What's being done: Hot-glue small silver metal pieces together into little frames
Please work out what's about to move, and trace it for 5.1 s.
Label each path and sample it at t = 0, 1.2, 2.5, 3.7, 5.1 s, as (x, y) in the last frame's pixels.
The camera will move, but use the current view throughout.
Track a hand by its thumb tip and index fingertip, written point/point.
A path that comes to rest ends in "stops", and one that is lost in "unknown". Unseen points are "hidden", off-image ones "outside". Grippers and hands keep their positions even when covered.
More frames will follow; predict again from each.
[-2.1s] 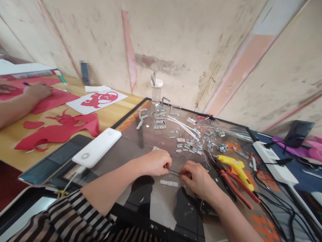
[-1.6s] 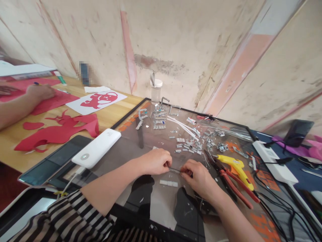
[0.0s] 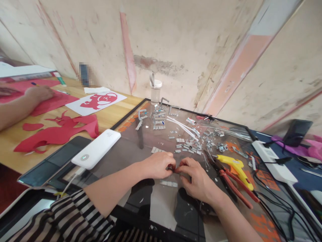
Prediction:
long silver metal strip: (175, 170) (178, 168) (178, 170) (178, 173) (192, 168)
left hand: (170, 171)/(172, 172) (173, 168)/(175, 170) (174, 175)/(174, 171) (172, 173)/(174, 173) (181, 169)/(183, 164)
right hand: (186, 177)/(176, 175) (185, 170)/(181, 167) (187, 175)/(181, 172) (188, 176)/(184, 177) (196, 170)/(196, 166)

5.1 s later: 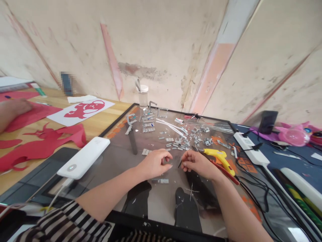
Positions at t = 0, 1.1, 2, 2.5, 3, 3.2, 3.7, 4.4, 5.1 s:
yellow hot glue gun: (220, 157) (220, 157) (220, 157) (219, 155) (222, 146) (224, 147) (206, 159) (196, 165) (195, 166)
long silver metal strip: (180, 163) (174, 156) (170, 171) stops
left hand: (170, 166)/(172, 161) (176, 157)/(174, 157) (164, 171)/(165, 169) (163, 169)/(165, 169) (163, 170)/(165, 170) (163, 170)/(164, 170) (164, 171)/(167, 169) stops
right hand: (183, 165)/(184, 161) (184, 157)/(182, 146) (195, 158)/(192, 155) (225, 162)/(227, 167) (224, 156)/(227, 149) (218, 158)/(220, 155) (203, 171)/(199, 166) (197, 174)/(193, 169) (195, 174)/(192, 170)

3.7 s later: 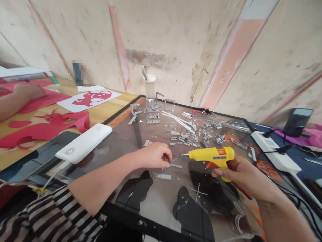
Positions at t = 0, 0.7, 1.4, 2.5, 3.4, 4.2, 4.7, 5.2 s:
yellow hot glue gun: (217, 157) (204, 163) stops
right hand: (214, 170)/(209, 164) (206, 173)/(201, 166) (203, 173)/(200, 168) (205, 174)/(201, 169) (203, 175)/(200, 171) (205, 175)/(203, 171) (202, 173)/(198, 167) (203, 173)/(199, 167)

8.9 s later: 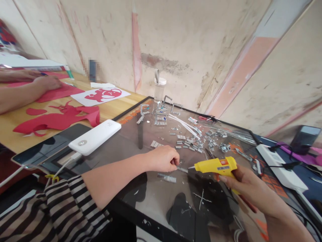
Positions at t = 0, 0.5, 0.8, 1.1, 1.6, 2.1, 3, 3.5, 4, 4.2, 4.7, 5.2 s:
yellow hot glue gun: (220, 167) (240, 156) (240, 161) (239, 166) stops
right hand: (218, 175)/(212, 170) (235, 159)/(237, 163) (239, 166)/(240, 169) (242, 171)/(242, 174) (194, 173)/(190, 170) (190, 172)/(185, 173) (190, 172)/(185, 173) (190, 172)/(185, 174) (190, 172)/(185, 173) (189, 172)/(184, 173) (192, 175)/(190, 172) (191, 174)/(187, 174)

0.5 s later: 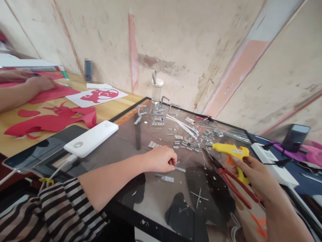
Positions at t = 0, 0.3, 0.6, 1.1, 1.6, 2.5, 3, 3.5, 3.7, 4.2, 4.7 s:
yellow hot glue gun: (235, 155) (236, 159) (235, 165) stops
right hand: (231, 158)/(233, 162) (235, 164)/(236, 167) (237, 169)/(237, 172) (191, 172)/(188, 170) (187, 172)/(183, 172) (188, 171)/(183, 173) (187, 171)/(182, 173) (187, 171)/(182, 172) (187, 172)/(182, 172) (190, 174)/(187, 171) (189, 173)/(185, 174)

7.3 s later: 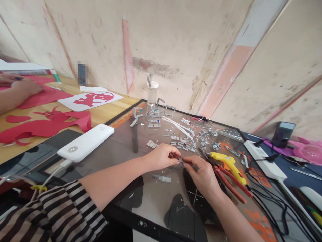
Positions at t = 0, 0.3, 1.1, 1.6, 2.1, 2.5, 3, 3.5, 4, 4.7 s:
left hand: (179, 164)/(181, 160) (175, 161)/(178, 159) (174, 159)/(177, 163) (174, 159)/(176, 164) (175, 159)/(176, 164) (174, 161)/(176, 163) (174, 154)/(174, 156) (170, 144)/(172, 145) (175, 140)/(165, 144) (179, 151)/(179, 149)

